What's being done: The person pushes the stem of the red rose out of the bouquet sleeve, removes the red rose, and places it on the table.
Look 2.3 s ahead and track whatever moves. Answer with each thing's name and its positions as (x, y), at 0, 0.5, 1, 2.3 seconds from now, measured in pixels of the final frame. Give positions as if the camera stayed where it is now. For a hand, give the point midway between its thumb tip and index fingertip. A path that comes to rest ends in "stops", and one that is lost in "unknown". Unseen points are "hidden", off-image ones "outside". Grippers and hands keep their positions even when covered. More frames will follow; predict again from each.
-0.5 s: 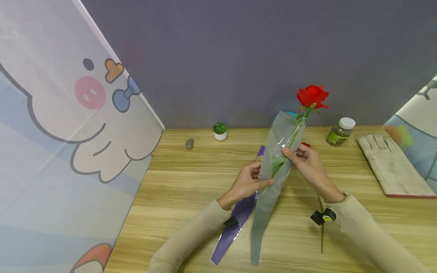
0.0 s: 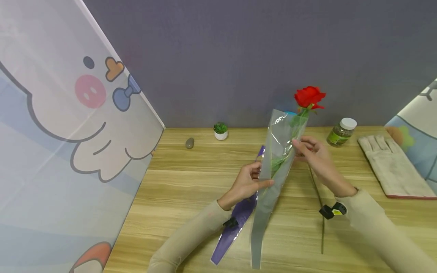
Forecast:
large red rose with leafy stem: (297, 130) (303, 132) (304, 135) (363, 89)
translucent gray bouquet sleeve: (272, 178) (275, 181) (275, 184) (264, 182)
left hand: (275, 179) (278, 184) (279, 185) (260, 183)
right hand: (297, 141) (314, 120) (313, 121) (383, 71)

